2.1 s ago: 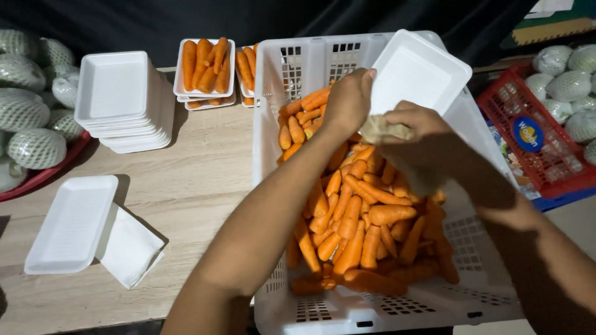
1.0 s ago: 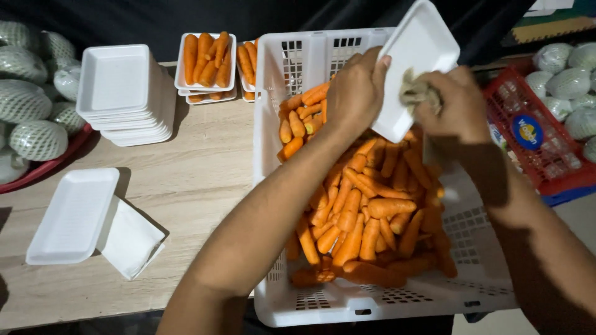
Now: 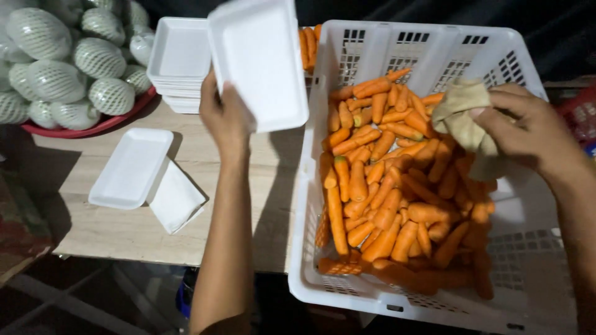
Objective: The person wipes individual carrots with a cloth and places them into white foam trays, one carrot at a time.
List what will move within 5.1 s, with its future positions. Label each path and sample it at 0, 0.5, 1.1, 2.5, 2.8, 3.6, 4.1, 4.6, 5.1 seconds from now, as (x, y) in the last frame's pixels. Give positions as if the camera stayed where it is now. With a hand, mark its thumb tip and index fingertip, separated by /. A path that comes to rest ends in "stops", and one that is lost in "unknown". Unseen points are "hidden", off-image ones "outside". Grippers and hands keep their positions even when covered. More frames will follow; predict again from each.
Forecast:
white foam tray: (259, 63) (261, 160) stops
beige cloth: (468, 119) (469, 113) (524, 95) (488, 101) (504, 103) (558, 96) (513, 95) (530, 130) (503, 152)
straight carrot: hidden hidden hidden (496, 94) (512, 93) (518, 118) (488, 118) (504, 125) (484, 113)
left hand: (227, 87)/(223, 71) (230, 154)/(227, 144) (442, 136)/(443, 138) (475, 111)/(490, 102) (498, 115)/(510, 101) (509, 131)/(520, 112) (495, 117)/(496, 114) (494, 140)/(504, 129) (482, 116)/(500, 106)
right hand: (476, 112)/(469, 105) (484, 103)/(480, 94) (565, 66)/(548, 71) (490, 98)/(518, 57) (512, 92)/(502, 70) (590, 74)/(569, 69) (530, 81)/(530, 54) (553, 78)/(524, 82) (512, 93)/(494, 107)

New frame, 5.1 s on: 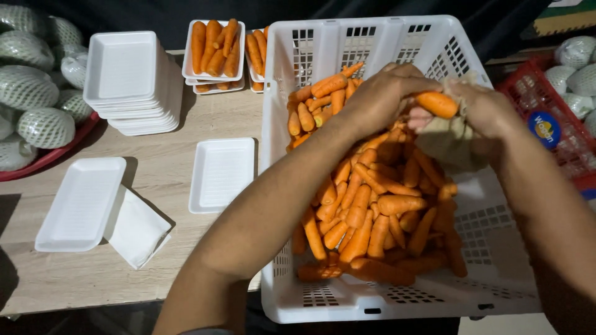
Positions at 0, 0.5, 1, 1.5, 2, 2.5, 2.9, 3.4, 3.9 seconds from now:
beige cloth: (452, 135) (435, 99) (452, 137) (452, 118) (454, 114) (454, 109) (446, 103) (456, 129) (461, 138)
straight carrot: (428, 100) (415, 82) (434, 88) (419, 84) (419, 82) (427, 78) (431, 116) (442, 107) (441, 107)
left hand: (427, 104)/(442, 92) (426, 75)/(415, 91) (437, 92)/(442, 68) (433, 93)/(428, 80) (437, 90)/(425, 81) (431, 78)/(435, 71) (441, 96)/(451, 97) (441, 117)/(451, 102) (438, 110)/(453, 102)
right hand: (452, 78)/(438, 93) (439, 77)/(428, 82) (435, 84)/(428, 90) (453, 66)/(440, 76) (456, 65)/(443, 73) (485, 52)/(463, 51) (457, 70)/(440, 63) (467, 75)/(453, 76) (453, 86)/(440, 89)

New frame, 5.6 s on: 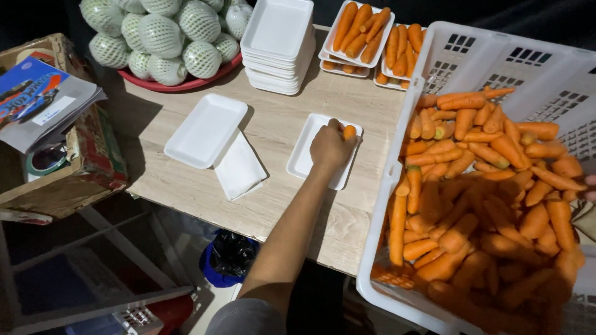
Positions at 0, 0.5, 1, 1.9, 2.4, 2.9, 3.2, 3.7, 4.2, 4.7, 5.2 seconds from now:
slim bent carrot: hidden hidden hidden outside outside outside outside outside outside (580, 166) outside
left hand: (356, 139)/(343, 132) (390, 90)/(371, 82) (471, 154)/(471, 142) outside/(595, 186) outside outside outside outside outside (593, 186)/(584, 163) outside/(581, 178)

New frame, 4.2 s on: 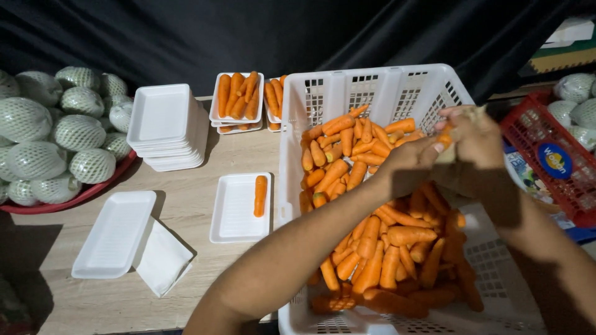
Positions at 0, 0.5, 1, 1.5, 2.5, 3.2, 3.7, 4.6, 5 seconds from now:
beige cloth: (456, 158) (445, 138) (451, 164) (446, 168) (438, 154) (438, 167) (409, 138) (428, 137) (425, 137)
slim bent carrot: (443, 140) (424, 152) (438, 142) (434, 141) (428, 141) (447, 117) (395, 133) (405, 133) (406, 127)
left hand: (443, 142)/(449, 137) (435, 165)/(426, 148) (427, 141)/(427, 161) (439, 141)/(427, 151) (423, 148)/(415, 170) (409, 126)/(405, 139) (407, 119)/(395, 124) (407, 116)/(397, 127) (408, 122)/(398, 129)
right hand: (455, 112)/(443, 111) (449, 112)/(440, 114) (460, 110)/(441, 117) (447, 114)/(432, 129) (448, 117)/(452, 103) (432, 117)/(432, 112) (394, 145)/(409, 134) (406, 134)/(414, 140) (411, 128)/(413, 136)

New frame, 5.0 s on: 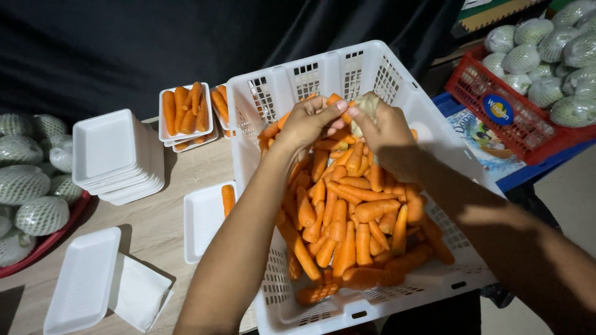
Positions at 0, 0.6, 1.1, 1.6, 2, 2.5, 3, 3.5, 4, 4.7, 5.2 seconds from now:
beige cloth: (365, 114) (374, 167) (383, 178) (388, 174) (388, 167) (390, 174) (381, 179) (386, 173) (387, 164) (391, 143) (399, 150)
slim bent carrot: (341, 108) (321, 70) (279, 78) (175, 164) (208, 208) (212, 212) (217, 208) stops
thick tapered carrot: hidden hidden hidden hidden hidden hidden hidden hidden hidden (368, 118) (381, 126)
left hand: (347, 103)/(341, 112) (307, 74)/(310, 56) (261, 65)/(264, 54) (173, 144)/(179, 143) (210, 196)/(211, 192) (219, 192)/(213, 191) (299, 120)/(301, 115) (323, 155)/(316, 143) (317, 143)/(311, 137) (375, 131)/(369, 117) (393, 142)/(382, 137)
right hand: (350, 108)/(355, 115) (347, 126)/(341, 144) (342, 134)/(342, 157) (345, 133)/(348, 155) (347, 133)/(351, 154) (345, 134)/(347, 153) (341, 140)/(337, 158) (343, 136)/(341, 153) (352, 115)/(348, 133) (387, 85)/(385, 63) (386, 88)/(375, 89)

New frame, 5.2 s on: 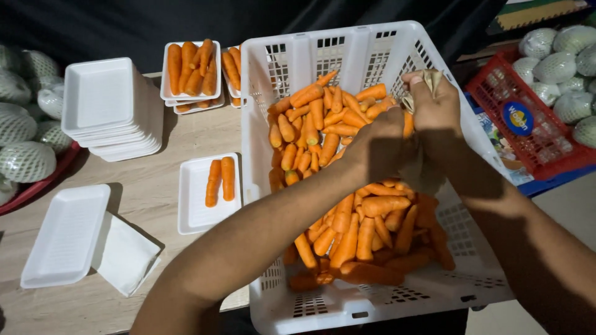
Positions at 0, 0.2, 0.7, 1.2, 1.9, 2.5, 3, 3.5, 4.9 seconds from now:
beige cloth: (419, 149) (445, 145) (421, 128) (438, 144) (419, 153) (391, 140) (398, 162) (402, 161) (408, 157)
thick tapered carrot: (408, 121) (430, 127) (400, 84) (431, 112) (393, 105) (372, 95) (373, 94) (377, 98) (398, 111)
left hand: (419, 140)/(406, 133) (438, 182)/(435, 159) (404, 102)/(411, 102) (427, 123)/(421, 141) (379, 107)/(370, 62) (390, 102)/(382, 82) (380, 91)/(377, 82) (377, 85)/(388, 69) (392, 109)/(392, 120)
right hand: (418, 78)/(405, 79) (449, 70)/(436, 74) (454, 57)/(442, 38) (460, 55)/(440, 63) (388, 114)/(377, 85) (361, 137)/(363, 123) (365, 119)/(369, 123) (382, 102)/(368, 123) (414, 71)/(400, 83)

